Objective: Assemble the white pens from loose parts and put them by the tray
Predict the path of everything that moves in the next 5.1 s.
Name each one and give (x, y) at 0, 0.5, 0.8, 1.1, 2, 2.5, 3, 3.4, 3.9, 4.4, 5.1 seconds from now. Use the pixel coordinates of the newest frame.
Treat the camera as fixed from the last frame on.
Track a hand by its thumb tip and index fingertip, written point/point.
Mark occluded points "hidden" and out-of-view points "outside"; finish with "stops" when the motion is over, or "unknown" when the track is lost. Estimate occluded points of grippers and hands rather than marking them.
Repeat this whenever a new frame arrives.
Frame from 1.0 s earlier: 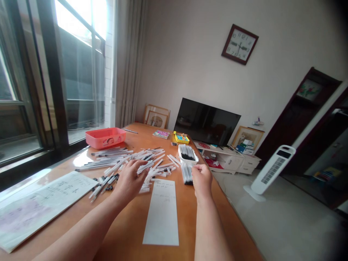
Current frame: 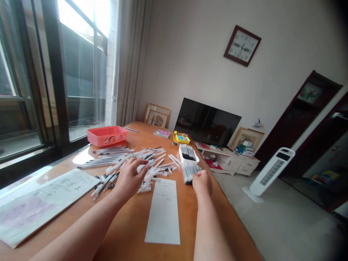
white pen barrel: hidden hidden hidden hidden hidden hidden (141, 165) (139, 156) (121, 151) (112, 152) (115, 153)
left hand: (148, 165)/(148, 165) (138, 159)/(138, 158) (136, 170)/(140, 168) (139, 182)/(146, 177) (140, 182)/(145, 181) (145, 178)/(148, 179) (147, 167)/(146, 167) (143, 163)/(140, 166) (127, 159)/(127, 157) (120, 157)/(118, 157) (122, 158)/(120, 157)
right hand: (196, 175)/(197, 175) (187, 167)/(187, 167) (169, 174)/(166, 175) (167, 175)/(164, 177) (167, 184)/(163, 179) (165, 182)/(164, 181) (157, 181)/(154, 177) (153, 187)/(151, 187) (174, 169)/(171, 165) (159, 163)/(154, 163) (150, 162)/(145, 162)

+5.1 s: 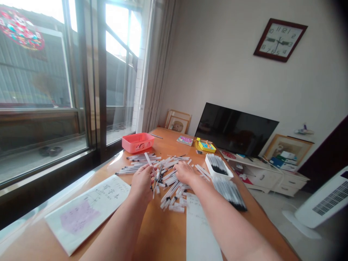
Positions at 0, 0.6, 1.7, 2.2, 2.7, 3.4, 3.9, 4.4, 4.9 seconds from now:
white pen barrel: (149, 162) (149, 162) (150, 161) (150, 162) (150, 161) (151, 161) (151, 161) (160, 163) (181, 175)
left hand: (156, 167)/(154, 166) (156, 168)/(154, 166) (157, 168)/(155, 166) (157, 167)/(155, 167) (156, 167)/(154, 166) (158, 168)/(156, 166) (158, 167)/(155, 165) (165, 170)/(164, 168) (183, 178)/(183, 179)
right hand: (178, 171)/(173, 171) (190, 177)/(187, 180) (185, 181)/(182, 176) (186, 181)/(181, 179) (187, 181)/(185, 177) (195, 194)/(192, 197) (187, 199)/(185, 195) (200, 194)/(199, 196) (195, 207)/(190, 204)

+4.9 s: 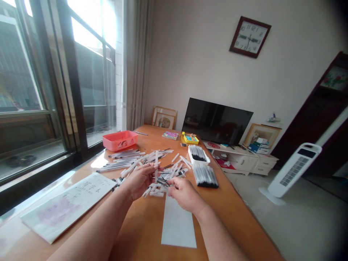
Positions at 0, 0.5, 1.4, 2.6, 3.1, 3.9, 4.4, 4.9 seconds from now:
white pen barrel: (157, 165) (175, 178) (177, 184) (152, 164) (151, 163) (146, 161) (144, 161) (144, 158)
left hand: (158, 167)/(159, 168) (173, 184)/(173, 185) (175, 192)/(174, 194) (156, 168)/(153, 169) (155, 169)/(151, 167) (149, 165)/(149, 164) (148, 165)/(148, 164) (147, 166)/(146, 164)
right hand: (171, 190)/(167, 189) (195, 164)/(193, 166) (190, 169)/(189, 169) (174, 190)/(168, 189) (164, 190)/(159, 188) (159, 185)/(155, 186) (151, 180)/(148, 181) (153, 176)/(151, 176)

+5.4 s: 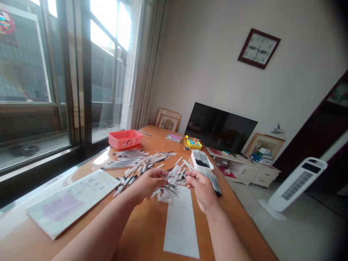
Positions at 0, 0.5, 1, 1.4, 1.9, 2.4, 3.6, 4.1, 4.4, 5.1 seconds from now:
white pen barrel: (170, 175) (179, 182) (180, 183) (180, 183) (180, 185) (181, 184) (181, 185) (180, 185) (180, 184) (178, 179)
left hand: (170, 182)/(170, 180) (177, 190)/(176, 190) (177, 190)/(176, 190) (177, 192)/(177, 193) (176, 193)/(177, 193) (176, 193)/(177, 193) (180, 191)/(173, 194) (180, 188)/(175, 194) (180, 187)/(176, 194) (179, 184)/(175, 190)
right hand: (187, 176)/(186, 175) (191, 177)/(189, 176) (189, 178)/(188, 177) (189, 179)/(187, 178) (189, 180)/(190, 184) (192, 175)/(189, 183) (188, 175)/(188, 187) (187, 174)/(187, 186) (187, 174)/(186, 184) (189, 173)/(183, 180)

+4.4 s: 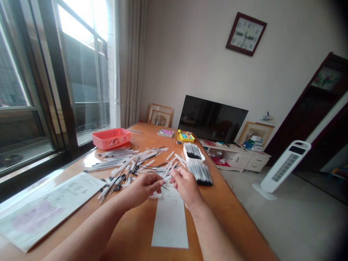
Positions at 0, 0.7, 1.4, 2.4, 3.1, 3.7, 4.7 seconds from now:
white pen barrel: (166, 180) (164, 175) (143, 166) (151, 176) (154, 175) (155, 174) (157, 173)
left hand: (166, 183)/(162, 189) (164, 180)/(161, 186) (148, 163)/(145, 166) (149, 164)/(143, 168) (155, 165)/(149, 170) (157, 166)/(150, 170) (156, 165)/(151, 169)
right hand: (173, 169)/(173, 179) (174, 168)/(170, 175) (161, 200)/(162, 198) (157, 184)/(159, 188) (159, 180)/(160, 184) (160, 180)/(161, 183) (166, 176)/(166, 183)

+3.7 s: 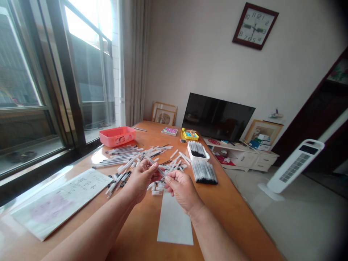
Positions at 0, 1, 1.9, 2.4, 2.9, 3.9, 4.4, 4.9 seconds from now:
white pen barrel: (160, 171) (162, 170) (157, 165) (156, 167) (159, 166) (171, 165) (180, 166) (201, 168)
left hand: (162, 163)/(155, 167) (161, 163)/(157, 166) (148, 155)/(156, 156) (147, 157)/(154, 158) (147, 158)/(155, 157) (154, 162)/(158, 160) (166, 175)/(166, 169) (169, 173)/(167, 171)
right hand: (165, 177)/(167, 180) (171, 174)/(171, 180) (170, 179)/(173, 185) (172, 178)/(173, 186) (176, 176)/(176, 181) (189, 166)/(189, 167) (173, 171)/(170, 173) unknown

